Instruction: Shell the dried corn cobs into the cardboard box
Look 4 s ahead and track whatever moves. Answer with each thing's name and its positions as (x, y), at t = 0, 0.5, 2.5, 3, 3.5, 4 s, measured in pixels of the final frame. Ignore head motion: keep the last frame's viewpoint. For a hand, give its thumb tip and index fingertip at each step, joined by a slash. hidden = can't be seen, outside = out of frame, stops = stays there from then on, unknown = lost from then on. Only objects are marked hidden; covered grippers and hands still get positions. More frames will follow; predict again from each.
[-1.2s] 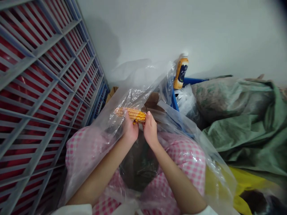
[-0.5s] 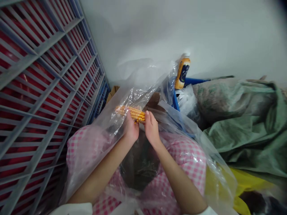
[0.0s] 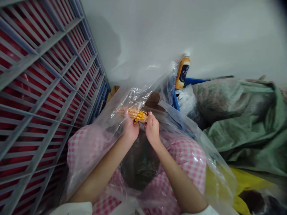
right hand: (150, 113)/(145, 121) (147, 114)/(143, 117) (147, 110)/(141, 118) (145, 111)/(143, 117) (147, 112)/(145, 118) (147, 110)/(143, 118)

